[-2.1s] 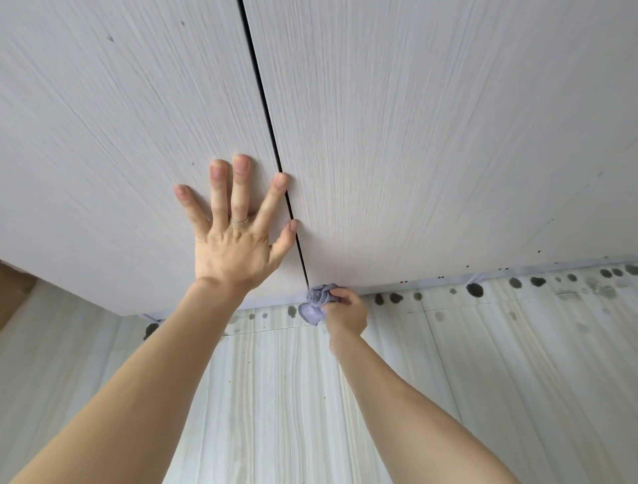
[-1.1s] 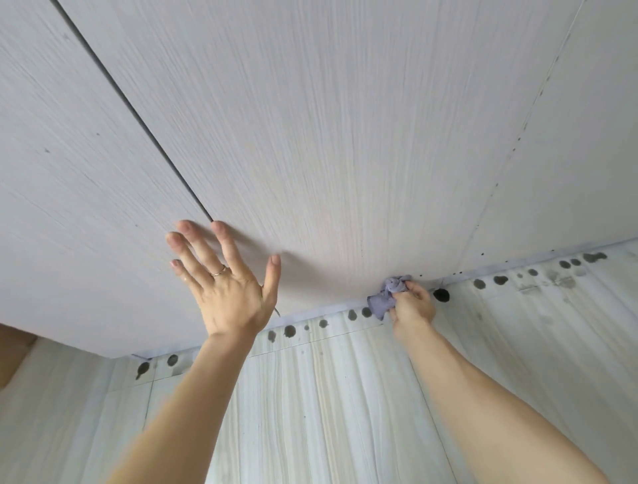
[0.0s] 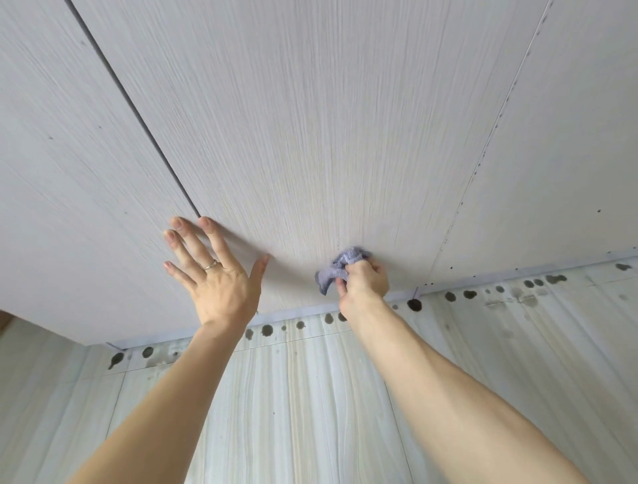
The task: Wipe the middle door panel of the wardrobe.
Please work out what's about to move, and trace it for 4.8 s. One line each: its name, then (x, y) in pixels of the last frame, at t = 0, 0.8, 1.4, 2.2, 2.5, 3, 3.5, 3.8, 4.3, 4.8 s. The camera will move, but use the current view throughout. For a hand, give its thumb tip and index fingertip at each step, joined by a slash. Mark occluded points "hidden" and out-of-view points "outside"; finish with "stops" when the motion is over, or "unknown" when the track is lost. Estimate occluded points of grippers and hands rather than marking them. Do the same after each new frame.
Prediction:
purple cloth: (340, 268) (371, 244) (282, 255) (130, 178) (194, 272) (126, 256) outside outside (284, 217) (417, 215)
left hand: (266, 252)/(199, 220) (205, 276)/(187, 215) (181, 285)/(172, 223) (121, 307)/(77, 249) (124, 312)/(81, 250) (107, 311)/(79, 251) outside outside (190, 241)/(196, 181) (257, 267)/(251, 209)
right hand: (347, 272)/(357, 258) (378, 249)/(377, 228) (297, 258)/(275, 250) (159, 171)/(124, 160) (216, 270)/(181, 265) (145, 249)/(116, 243) outside outside (314, 214)/(276, 203) (417, 230)/(431, 207)

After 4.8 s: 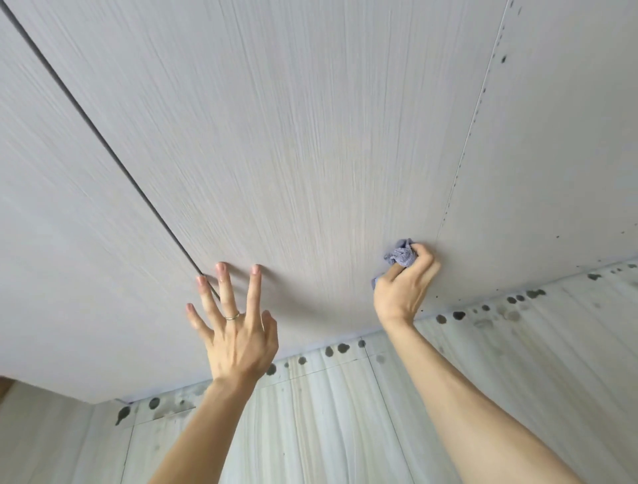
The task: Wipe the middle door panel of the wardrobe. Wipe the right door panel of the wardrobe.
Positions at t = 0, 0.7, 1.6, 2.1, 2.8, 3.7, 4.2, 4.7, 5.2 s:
purple cloth: (399, 256) (274, 352) (403, 158) hidden hidden hidden hidden hidden hidden
left hand: (259, 317)/(251, 267) (202, 342)/(201, 292) (194, 172)/(222, 141) unknown
right hand: (400, 271)/(410, 249) (285, 359)/(279, 343) (403, 147)/(413, 136) unknown

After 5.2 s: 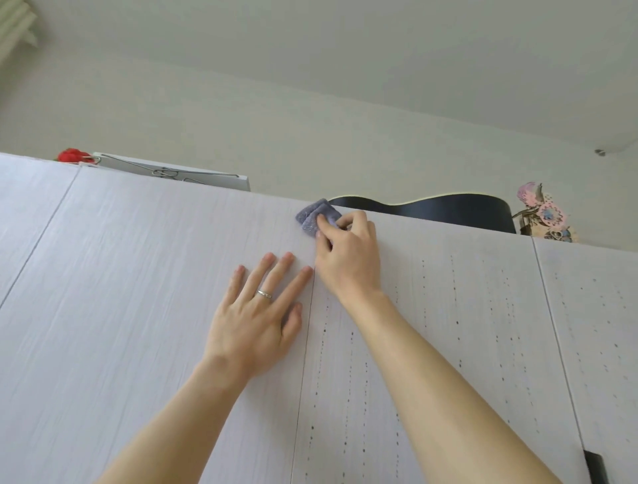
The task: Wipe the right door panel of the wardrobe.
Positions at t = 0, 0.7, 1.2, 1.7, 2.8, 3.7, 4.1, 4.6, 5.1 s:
purple cloth: (318, 217) (395, 216) (410, 226) (439, 240) (436, 305) (379, 267) (378, 259) (358, 234) (347, 348)
left hand: (292, 303)/(299, 268) (290, 305)/(298, 271) (291, 306)/(300, 271) (298, 307)/(304, 267) (299, 312)/(301, 272) (297, 348)/(290, 300) (279, 382)/(282, 333) (278, 384)/(279, 335) (277, 387)/(278, 339)
right hand: (321, 232)/(316, 217) (397, 230)/(393, 212) (419, 246)/(408, 224) (453, 260)/(442, 239) (456, 326)/(435, 303) (392, 284)/(380, 262) (391, 272)/(380, 249) (371, 247)/(363, 225) (366, 359)/(348, 344)

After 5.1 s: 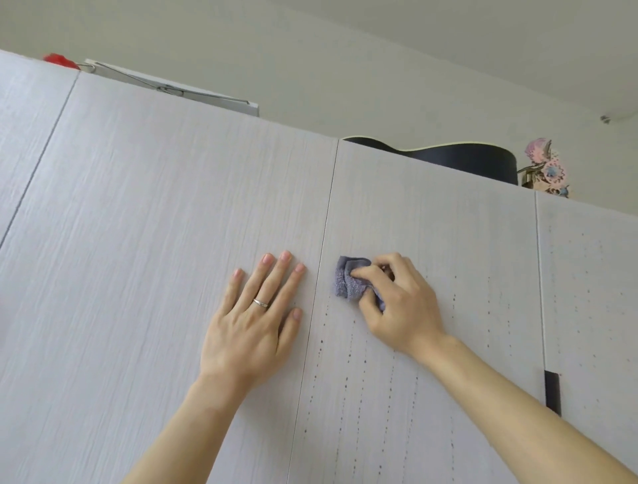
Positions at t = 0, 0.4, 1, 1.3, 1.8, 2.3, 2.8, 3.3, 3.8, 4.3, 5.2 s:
purple cloth: (356, 278) (353, 259) (315, 255) (299, 312) (220, 330) (181, 277) (279, 369) (371, 311) (434, 277) (466, 257) (486, 373)
left hand: (291, 307)/(292, 266) (292, 308)/(292, 266) (203, 353)/(209, 309) (206, 355)/(207, 313) (127, 432)/(121, 380) outside/(67, 429) (117, 474)/(140, 406) (316, 336)/(324, 291) (333, 325)/(344, 285) (333, 324)/(343, 284) (338, 331)/(342, 290)
right hand: (372, 288)/(356, 275) (369, 275)/(358, 260) (334, 279)/(321, 259) (328, 323)/(304, 311) (252, 347)/(220, 323) (207, 301)/(183, 273) (313, 379)/(277, 360) (391, 334)/(375, 305) (445, 303)/(434, 274) (482, 282)/(465, 253) (506, 405)/(497, 369)

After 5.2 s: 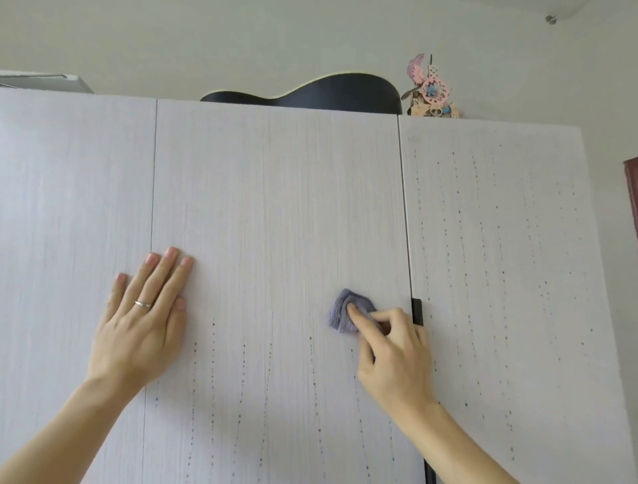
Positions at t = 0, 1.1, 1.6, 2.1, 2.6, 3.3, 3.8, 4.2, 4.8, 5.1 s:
purple cloth: (351, 311) (314, 353) (279, 353) (236, 348) (208, 371) (121, 419) (212, 355) (221, 336) (40, 460) (142, 462)
left hand: (175, 301)/(181, 260) (171, 303)/(176, 263) (167, 305)/(181, 265) (145, 338)/(156, 301) (149, 344)/(159, 307) (23, 429)/(32, 378) (120, 412)/(129, 365) (116, 437)/(127, 386) outside outside/(29, 458)
right hand: (373, 337)/(357, 305) (336, 359)/(313, 340) (300, 363)/(279, 347) (253, 351)/(237, 340) (223, 375)/(208, 363) (148, 417)/(117, 407) (238, 367)/(208, 348) (244, 354)/(219, 328) (71, 460)/(42, 445) (179, 451)/(146, 441)

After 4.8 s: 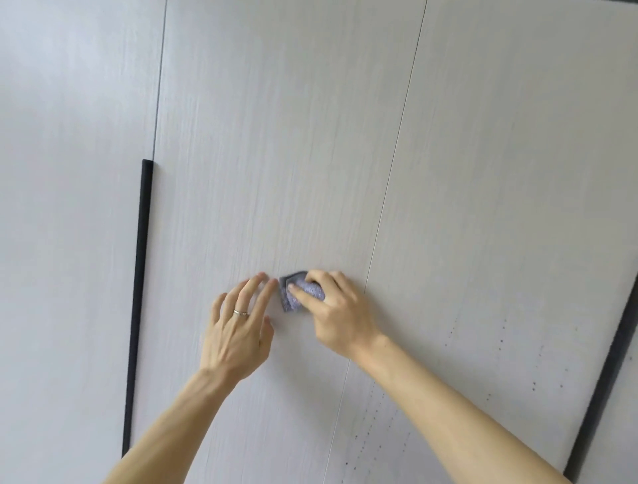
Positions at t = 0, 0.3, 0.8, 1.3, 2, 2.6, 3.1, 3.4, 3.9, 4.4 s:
purple cloth: (299, 290) (363, 315) (475, 297) (536, 283) (581, 307) (548, 307) (481, 299) (420, 374) (412, 369) (375, 312)
left hand: (261, 318)/(266, 280) (279, 327)/(287, 288) (395, 301)/(412, 267) (398, 304)/(407, 268) (400, 305)/(403, 267) (402, 305)/(407, 267) (369, 307)/(382, 275) (367, 306)/(377, 275) (342, 343)/(351, 305) (307, 394)/(320, 357)
right hand: (320, 297)/(298, 281) (394, 316)/(363, 302) (494, 316)/(476, 288) (557, 302)/(538, 274) (599, 325)/(577, 297) (561, 328)/(550, 302) (499, 319)/(483, 293) (444, 379)/(418, 362) (436, 378)/(413, 357) (399, 326)/(378, 305)

